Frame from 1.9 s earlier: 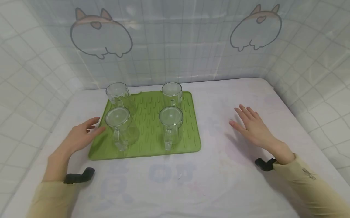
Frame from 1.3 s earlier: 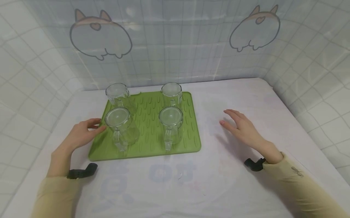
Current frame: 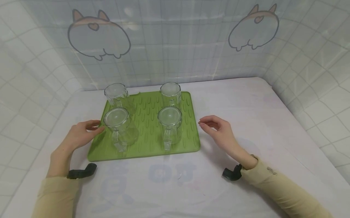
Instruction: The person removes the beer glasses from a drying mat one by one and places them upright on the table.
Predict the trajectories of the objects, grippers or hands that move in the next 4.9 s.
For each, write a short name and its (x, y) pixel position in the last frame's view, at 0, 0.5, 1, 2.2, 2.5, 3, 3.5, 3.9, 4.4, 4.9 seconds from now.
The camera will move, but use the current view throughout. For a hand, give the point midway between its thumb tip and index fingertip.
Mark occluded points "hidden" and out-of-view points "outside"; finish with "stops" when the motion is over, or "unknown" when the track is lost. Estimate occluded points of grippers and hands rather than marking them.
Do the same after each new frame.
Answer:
clear glass beer mug: (171, 126) (171, 126) (171, 126) (171, 126) (171, 125) (172, 124) (173, 125) (174, 124) (174, 124) (178, 124)
right hand: (196, 124) (189, 128) (181, 132) (158, 143) (159, 142) (160, 139) (162, 140) (163, 140) (166, 141) (170, 140)

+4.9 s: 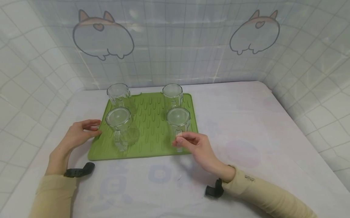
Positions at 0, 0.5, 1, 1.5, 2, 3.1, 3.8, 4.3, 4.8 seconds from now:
clear glass beer mug: (179, 125) (183, 123) (187, 122) (191, 120) (192, 120) (193, 118) (193, 117) (191, 117) (189, 116)
left hand: (94, 127) (94, 127) (95, 127) (94, 127) (93, 125) (95, 106) (128, 109) (151, 114) (169, 113)
right hand: (171, 141) (176, 139) (180, 137) (182, 135) (184, 134) (185, 135) (185, 134) (183, 134) (181, 133)

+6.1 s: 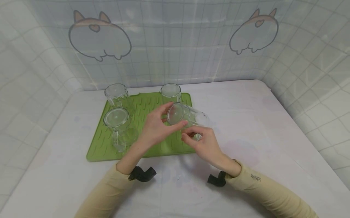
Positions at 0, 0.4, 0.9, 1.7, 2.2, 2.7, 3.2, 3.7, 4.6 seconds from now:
clear glass beer mug: (188, 117) (187, 118) (187, 116) (186, 114) (184, 108) (183, 107) (180, 104) stops
left hand: (175, 112) (175, 113) (174, 113) (171, 111) (168, 107) (166, 105) (163, 102) stops
right hand: (178, 137) (178, 138) (177, 137) (183, 131) (188, 123) (191, 119) (193, 118) (192, 117) (190, 119)

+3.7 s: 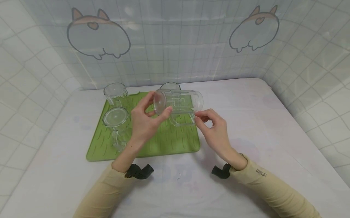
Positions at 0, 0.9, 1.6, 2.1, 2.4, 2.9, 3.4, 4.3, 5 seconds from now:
clear glass beer mug: (178, 102) (179, 101) (183, 102) (185, 103) (187, 103) (186, 102) (186, 102) (187, 105) (187, 107)
left hand: (159, 100) (160, 101) (164, 107) (167, 110) (169, 112) (169, 112) (170, 113) (173, 117) (175, 119)
right hand: (191, 117) (189, 118) (195, 116) (199, 115) (201, 114) (201, 111) stops

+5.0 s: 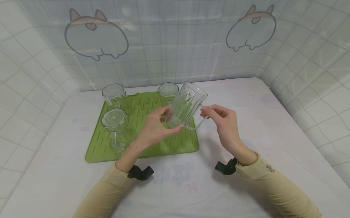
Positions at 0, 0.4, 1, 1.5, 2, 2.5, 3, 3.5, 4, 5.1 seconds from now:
clear glass beer mug: (186, 106) (186, 106) (185, 107) (183, 108) (182, 109) (182, 109) (183, 108) (189, 104) (194, 100) (198, 97)
left hand: (174, 119) (174, 121) (175, 123) (176, 125) (176, 125) (176, 125) (174, 122) (171, 119) (148, 103) (98, 89)
right hand: (199, 109) (198, 110) (194, 111) (191, 114) (190, 115) (191, 116) (195, 114) (200, 109) (204, 106) (206, 104)

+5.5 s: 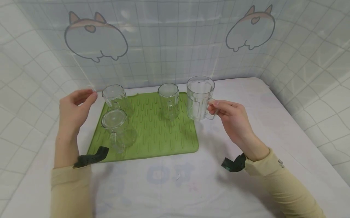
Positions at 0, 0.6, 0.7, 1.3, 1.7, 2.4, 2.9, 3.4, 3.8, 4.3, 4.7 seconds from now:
clear glass beer mug: (199, 98) (201, 97) (202, 97) (204, 96) (205, 95) (209, 93) (212, 92) (216, 90) (219, 89) (223, 87) (227, 87)
left hand: (87, 93) (90, 108) (89, 109) (89, 112) (90, 114) stops
right hand: (208, 103) (209, 102) (209, 102) (211, 100) (212, 100) (216, 97) (219, 95) (223, 93) (226, 92) (230, 90) (233, 89)

